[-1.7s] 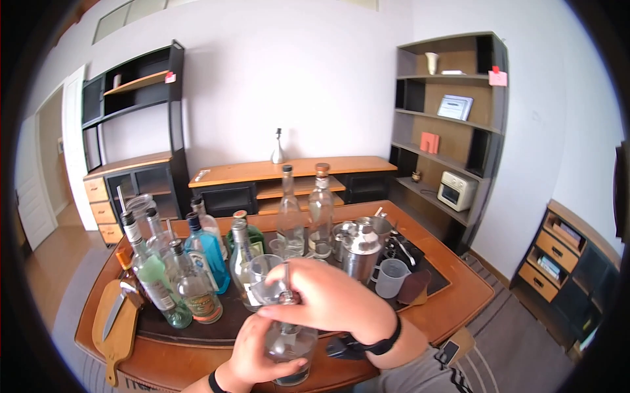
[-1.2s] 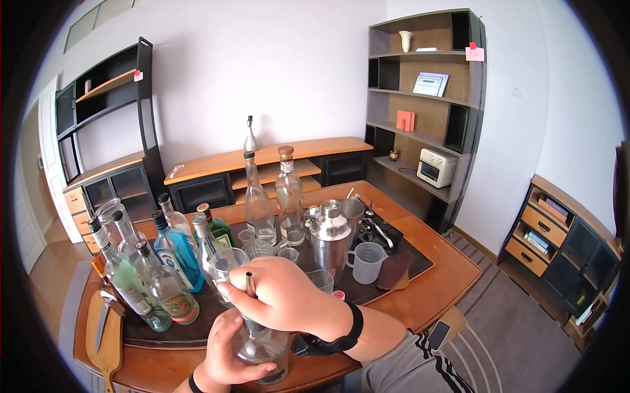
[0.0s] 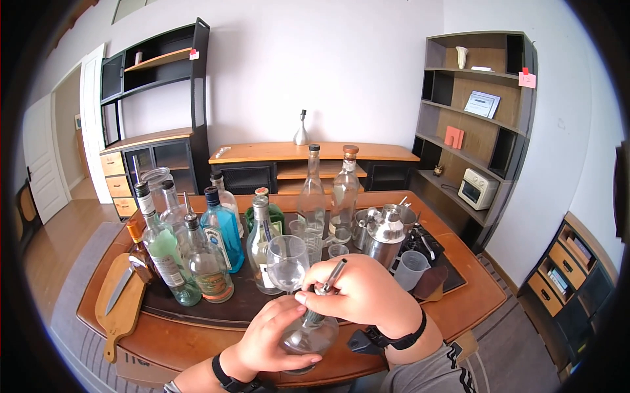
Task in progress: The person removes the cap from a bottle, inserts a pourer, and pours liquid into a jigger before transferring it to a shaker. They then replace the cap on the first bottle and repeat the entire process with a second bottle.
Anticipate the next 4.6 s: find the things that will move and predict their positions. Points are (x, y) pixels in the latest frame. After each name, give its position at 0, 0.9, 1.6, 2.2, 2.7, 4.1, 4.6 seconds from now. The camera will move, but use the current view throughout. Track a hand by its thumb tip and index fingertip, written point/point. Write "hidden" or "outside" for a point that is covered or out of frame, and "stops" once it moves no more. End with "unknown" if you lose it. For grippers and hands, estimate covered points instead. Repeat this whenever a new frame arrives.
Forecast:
squat clear bottle with grey neck: (309, 332) (300, 322) stops
metal pourer with black stopper: (331, 280) (382, 241) (367, 251) (365, 232) (367, 227) (356, 218) (355, 220)
left hand: (319, 358)/(306, 307) (315, 342)/(288, 306) (315, 342)/(289, 303) stops
right hand: (301, 298)/(309, 290) (359, 261)/(358, 252) (350, 278)/(341, 270) (345, 252)/(349, 247) (346, 247)/(344, 241) (359, 221)/(338, 201) (360, 224)/(340, 201)

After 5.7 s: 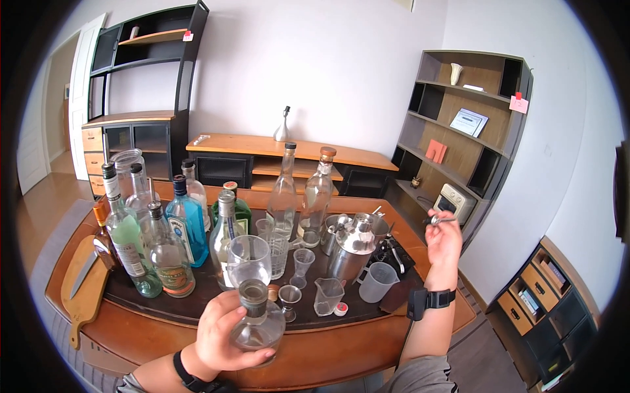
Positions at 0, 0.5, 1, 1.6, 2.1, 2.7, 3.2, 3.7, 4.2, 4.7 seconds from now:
metal pourer with black stopper: (440, 220) (414, 247) (412, 249) (410, 250) stops
small red and white cap: (341, 309) (341, 309) (341, 309) (341, 309) (341, 309) (341, 309) (341, 309) (341, 307) (360, 301) (243, 290)
left hand: (273, 351)/(246, 308) (269, 354)/(238, 306) (268, 353)/(238, 305) (269, 354)/(238, 305) (269, 354)/(238, 305) (271, 351)/(245, 306) (266, 345)/(238, 298) (266, 344)/(237, 295) (269, 346)/(242, 303) (271, 349)/(245, 308)
right hand: (439, 221)/(441, 214) (415, 249)/(413, 245) (411, 251)/(409, 249) (404, 255)/(407, 256) (406, 256)/(407, 254) (431, 249)/(432, 241) (370, 312)/(358, 309) (343, 315)/(342, 306) (359, 309)/(355, 297) (249, 305)/(240, 277)

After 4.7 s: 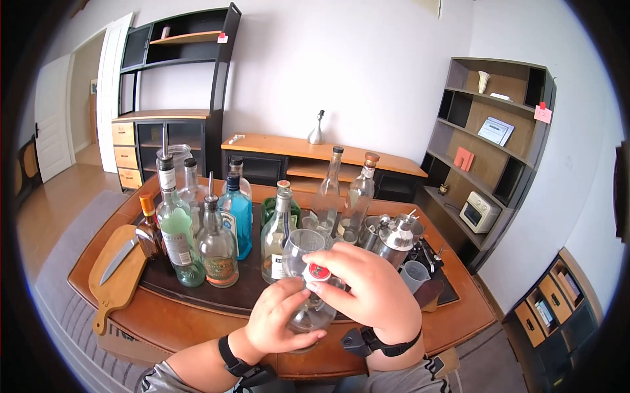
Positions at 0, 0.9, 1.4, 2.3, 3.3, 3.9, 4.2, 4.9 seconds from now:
small red and white cap: (317, 272) (400, 267) (383, 304) hidden hidden (386, 305) stops
right hand: (319, 286)/(314, 261) (395, 275)/(401, 266) (380, 308)/(387, 301) (330, 286)/(332, 269) (333, 274)/(332, 269) (303, 289)/(314, 285) (299, 287)/(309, 283) (307, 284)/(307, 282)

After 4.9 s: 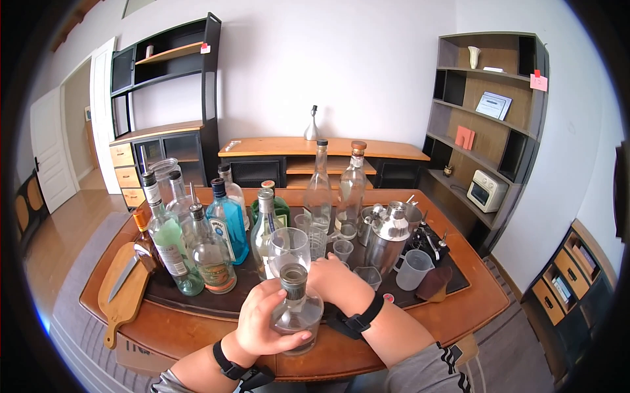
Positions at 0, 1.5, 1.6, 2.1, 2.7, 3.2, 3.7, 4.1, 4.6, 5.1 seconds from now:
squat clear bottle with grey neck: (296, 311) (300, 313) (299, 314) (298, 318) (299, 320) (299, 319) (303, 314) (304, 322) (303, 324) (309, 333)
wood-topped cork stopper: hidden (297, 266) (297, 267) (293, 272) (297, 276) (298, 277) (310, 278) (306, 288) (323, 302) (336, 313)
left hand: (309, 333)/(285, 291) (313, 337)/(290, 298) (314, 337)/(290, 297) (314, 337)/(291, 299) (315, 339)/(293, 299) (315, 340)/(294, 300) (314, 341)/(295, 301) (316, 344)/(299, 305) (310, 356)/(298, 291) (316, 360)/(309, 307)
right hand: (301, 284)/(303, 281) (292, 278)/(295, 264) (293, 274)/(296, 264) (288, 277)/(291, 271) (296, 279)/(301, 282) (292, 281)/(297, 280) (339, 278)/(344, 266) (298, 305)/(288, 280) (307, 325)/(311, 304) (334, 346)/(303, 300)

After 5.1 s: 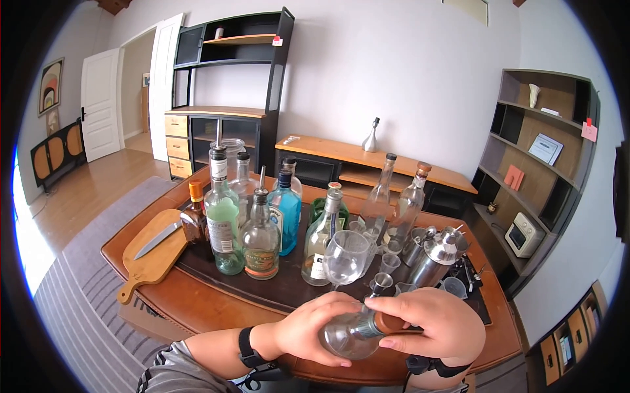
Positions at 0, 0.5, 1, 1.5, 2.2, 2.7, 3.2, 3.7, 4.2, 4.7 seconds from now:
squat clear bottle with grey neck: (352, 334) (275, 253) (285, 254) (296, 262) stops
wood-topped cork stopper: (390, 318) (260, 187) (293, 193) (306, 207) (300, 210) stops
clear bottle with orange and green label: (261, 244) (261, 244) (261, 244) (261, 244) (261, 244) (261, 244) (261, 244) (257, 247) (228, 256) (302, 304)
metal pourer with black stopper: (261, 187) (261, 187) (261, 187) (261, 187) (261, 187) (261, 187) (261, 187) (252, 198) (153, 251) (236, 229)
left hand: (348, 362)/(361, 309) (289, 269)/(248, 219) (300, 256)/(274, 225) (312, 266)/(286, 233) (308, 269)/(281, 228) (259, 227)/(243, 206) (269, 228)/(248, 201) (264, 229)/(244, 214) (208, 257)/(170, 233) (261, 306)/(256, 264)
right hand: (381, 349)/(368, 300) (400, 328)/(390, 281) (395, 330)/(385, 292) (398, 329)/(386, 290) (394, 328)/(383, 288) (390, 327)/(382, 291) (385, 325)/(376, 291) (386, 325)/(377, 291) (407, 318)/(399, 280) (409, 313)/(401, 277)

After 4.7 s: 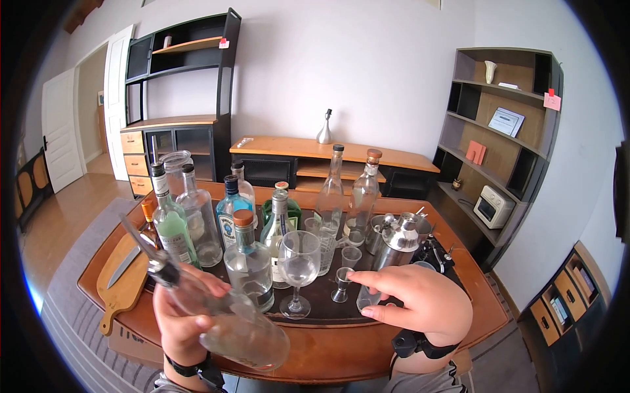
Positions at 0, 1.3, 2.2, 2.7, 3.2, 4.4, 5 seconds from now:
clear bottle with orange and green label: (228, 322) (320, 346) (321, 343) (328, 342) (339, 346) (355, 336) (360, 336)
metal pourer with black stopper: (151, 254) (348, 287) (343, 276) (345, 287) (346, 300) (357, 270) (357, 277)
left hand: (209, 322)/(203, 279) (353, 319)/(349, 292) (349, 312)/(339, 288) (348, 317)/(344, 293) (347, 321)/(343, 294) (349, 312)/(341, 286) (346, 314)/(342, 286)
right hand: (366, 312)/(352, 276) (315, 298)/(342, 292) (318, 281)/(335, 285) (319, 284)/(335, 288) (312, 306)/(333, 291) (321, 290)/(333, 282) (319, 303)/(332, 286)

